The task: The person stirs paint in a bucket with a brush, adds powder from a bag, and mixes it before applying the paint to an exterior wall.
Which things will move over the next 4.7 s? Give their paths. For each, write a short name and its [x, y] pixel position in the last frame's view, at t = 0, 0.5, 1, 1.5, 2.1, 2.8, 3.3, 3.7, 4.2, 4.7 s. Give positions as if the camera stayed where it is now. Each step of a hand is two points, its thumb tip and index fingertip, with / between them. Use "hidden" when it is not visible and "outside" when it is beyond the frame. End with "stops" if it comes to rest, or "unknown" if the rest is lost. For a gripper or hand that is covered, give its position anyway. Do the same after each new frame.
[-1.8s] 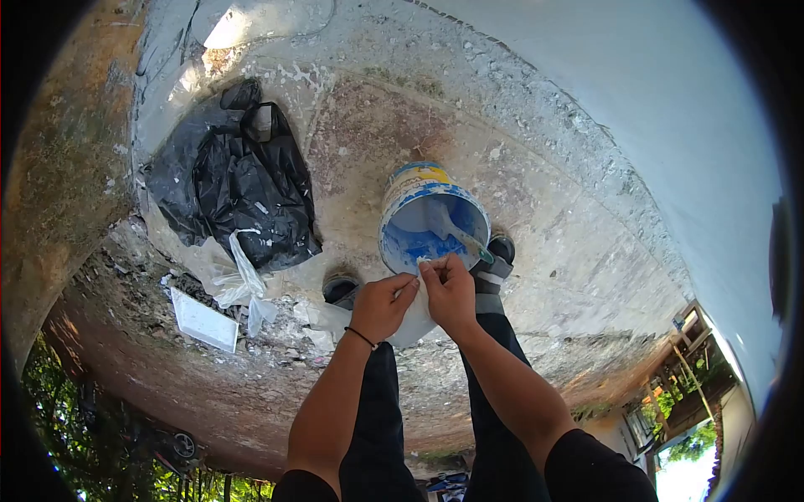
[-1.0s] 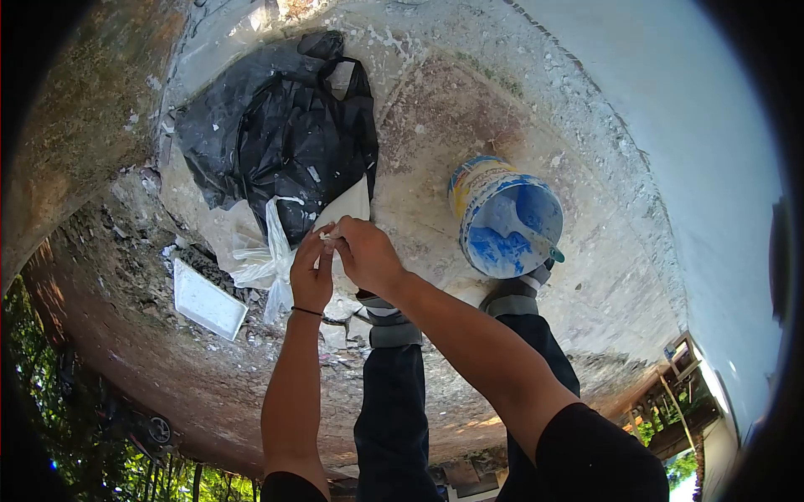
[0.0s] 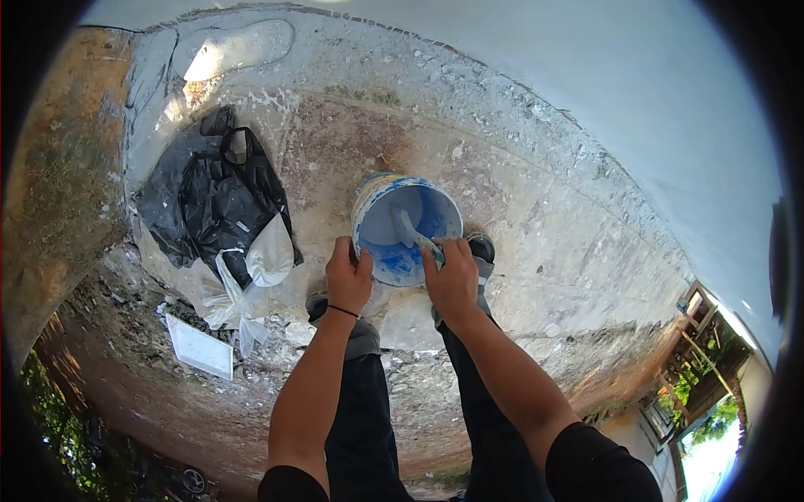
blue-stained paint bucket with yellow label: [406, 228] [615, 371] hidden hidden hidden hidden hidden hidden [731, 440] [735, 406]
wide paintbrush with teal handle tip: [417, 237] [645, 376] hidden hidden hidden hidden hidden hidden hidden [738, 402]
left hand: [369, 248]/[358, 247] [566, 494]/outside unknown
right hand: [426, 251]/[438, 243] [691, 453]/[703, 431] unknown

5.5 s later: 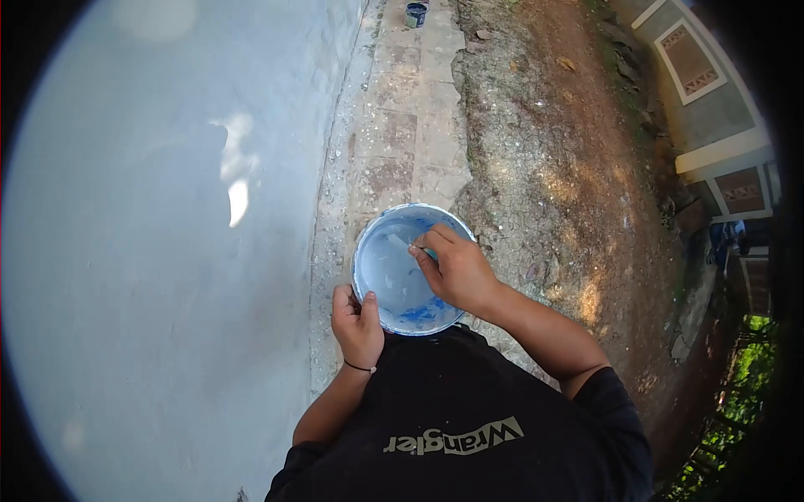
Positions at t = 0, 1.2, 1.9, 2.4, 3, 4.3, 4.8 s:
blue-stained paint bucket with yellow label: [415, 269] outside outside outside outside outside outside
wide paintbrush with teal handle tip: [407, 246] outside outside outside outside outside outside
left hand: [369, 291]/[364, 297] outside outside outside outside stops
right hand: [416, 254]/[421, 249] outside outside outside outside outside outside

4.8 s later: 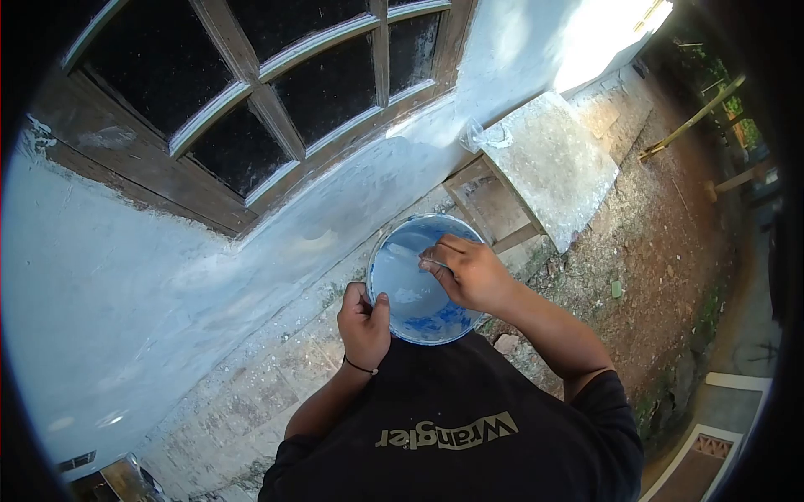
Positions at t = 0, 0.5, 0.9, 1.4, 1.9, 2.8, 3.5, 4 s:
wide paintbrush with teal handle tip: [412, 257] [403, 287] [434, 264] [417, 246] [396, 283] [425, 249] [436, 255] [411, 284]
right hand: [428, 271]/[430, 263] [416, 293]/[416, 286] [445, 280]/[449, 276] [429, 258]/[434, 254] [412, 293]/[414, 287] [437, 255]/[437, 250] [446, 265]/[450, 261] [426, 287]/[427, 282]

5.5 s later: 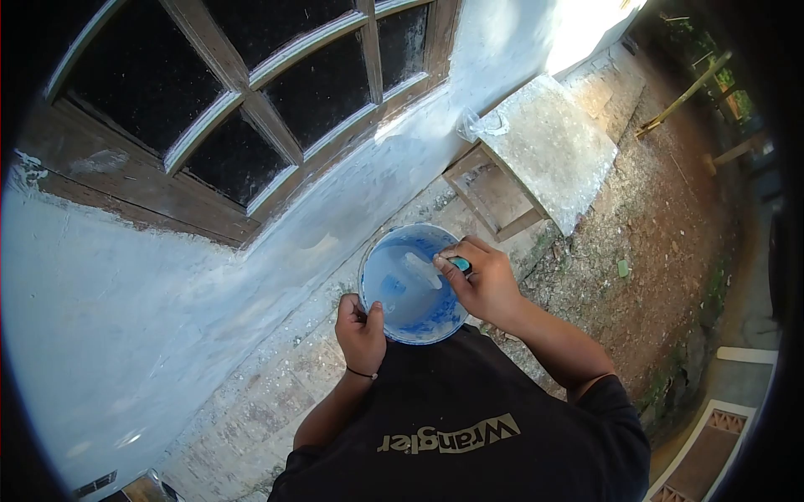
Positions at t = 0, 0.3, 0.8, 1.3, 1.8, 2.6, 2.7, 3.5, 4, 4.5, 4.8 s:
blue-stained paint bucket with yellow label: [416, 284] [416, 279] [432, 294] [424, 297] [347, 265] [310, 290] [312, 291] [309, 299] [315, 302] [317, 297] [314, 294]
wide paintbrush with teal handle tip: [430, 267] [452, 259] [450, 294] [452, 295] [385, 260] [355, 226] [362, 229] [362, 203] [378, 210] [370, 199] [366, 206]
left hand: [377, 301]/[368, 310] [382, 300]/[371, 309] [405, 314]/[396, 321] [401, 324]/[394, 328] [322, 281]/[317, 283] [292, 300]/[286, 294] [290, 300]/[286, 297] [285, 310]/[280, 304] [292, 311]/[288, 306] [292, 308]/[288, 302] [291, 306]/[287, 297]
right hand: [440, 264]/[447, 255] [497, 227]/[485, 239] [455, 286]/[457, 283] [465, 278]/[464, 282] [431, 272]/[418, 268] [385, 243]/[377, 239] [389, 245]/[382, 241] [390, 222]/[382, 219] [398, 221]/[391, 220] [396, 215]/[385, 213] [395, 224]/[386, 220]

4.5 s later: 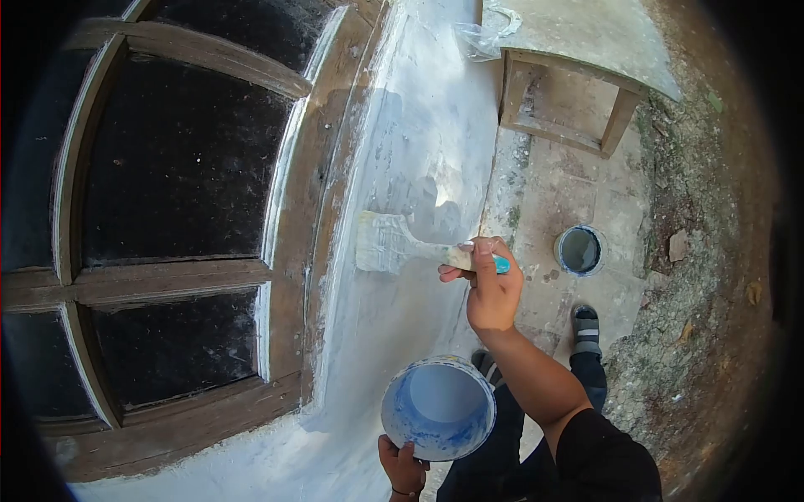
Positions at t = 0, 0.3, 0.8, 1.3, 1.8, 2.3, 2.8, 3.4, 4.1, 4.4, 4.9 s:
blue-stained paint bucket with yellow label: [438, 408] [434, 404] [433, 408] [446, 379] [470, 334] [460, 334] [467, 329] [444, 330] [462, 361] [459, 363] [463, 346]
wide paintbrush with teal handle tip: [418, 248] [433, 241] [416, 226] [507, 288] [482, 318] [474, 329] [471, 332] [500, 250] [472, 199] [432, 184] [536, 244]
left hand: [409, 443]/[402, 436] [407, 441]/[397, 428] [406, 445]/[397, 432] [416, 411]/[407, 406] [444, 370]/[434, 370] [443, 370]/[432, 370] [445, 365]/[435, 367] [420, 365]/[414, 367] [435, 395]/[427, 390] [429, 400]/[422, 394] [432, 381]/[424, 378]
right hand: [481, 246]/[461, 253] [491, 239]/[476, 241] [432, 219]/[426, 222] [599, 274]/[574, 279] [491, 327]/[492, 320] [489, 334]/[489, 329] [495, 340]/[494, 337] [568, 246]/[554, 246] [510, 196]/[502, 197] [460, 175]/[454, 176] [620, 229]/[602, 225]

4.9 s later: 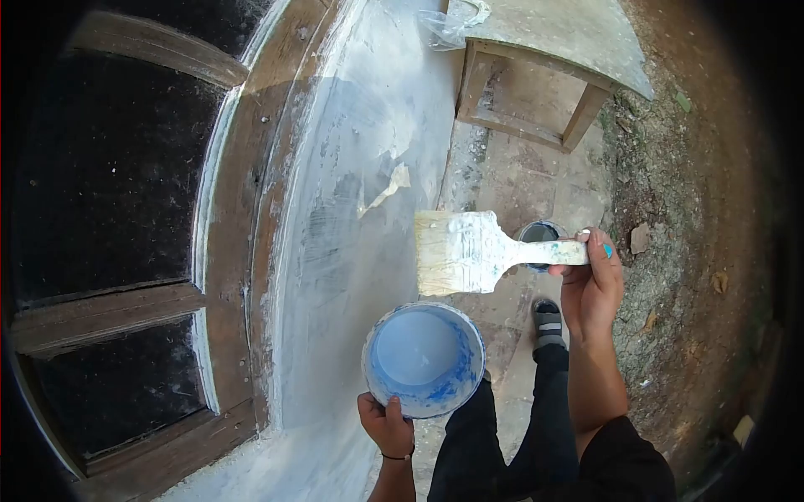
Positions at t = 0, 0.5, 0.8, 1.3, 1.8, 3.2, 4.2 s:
blue-stained paint bucket with yellow label: [425, 359] [435, 337] [428, 337] [421, 332] [405, 312] [425, 330] [425, 285]
wide paintbrush with teal handle tip: [505, 252] [450, 319] [436, 325] [450, 321] [463, 292] [409, 150] [455, 259]
left hand: [393, 399]/[385, 395] [405, 376]/[393, 377] [405, 375]/[393, 378] [394, 368]/[389, 372] [379, 345]/[374, 347] [400, 367]/[391, 361] [396, 327]/[387, 324]
right hand: [601, 236]/[580, 231] [463, 326]/[463, 322] [448, 333]/[449, 328] [486, 313]/[482, 314] [534, 283]/[518, 284] [432, 140]/[429, 144] [466, 270]/[466, 263]

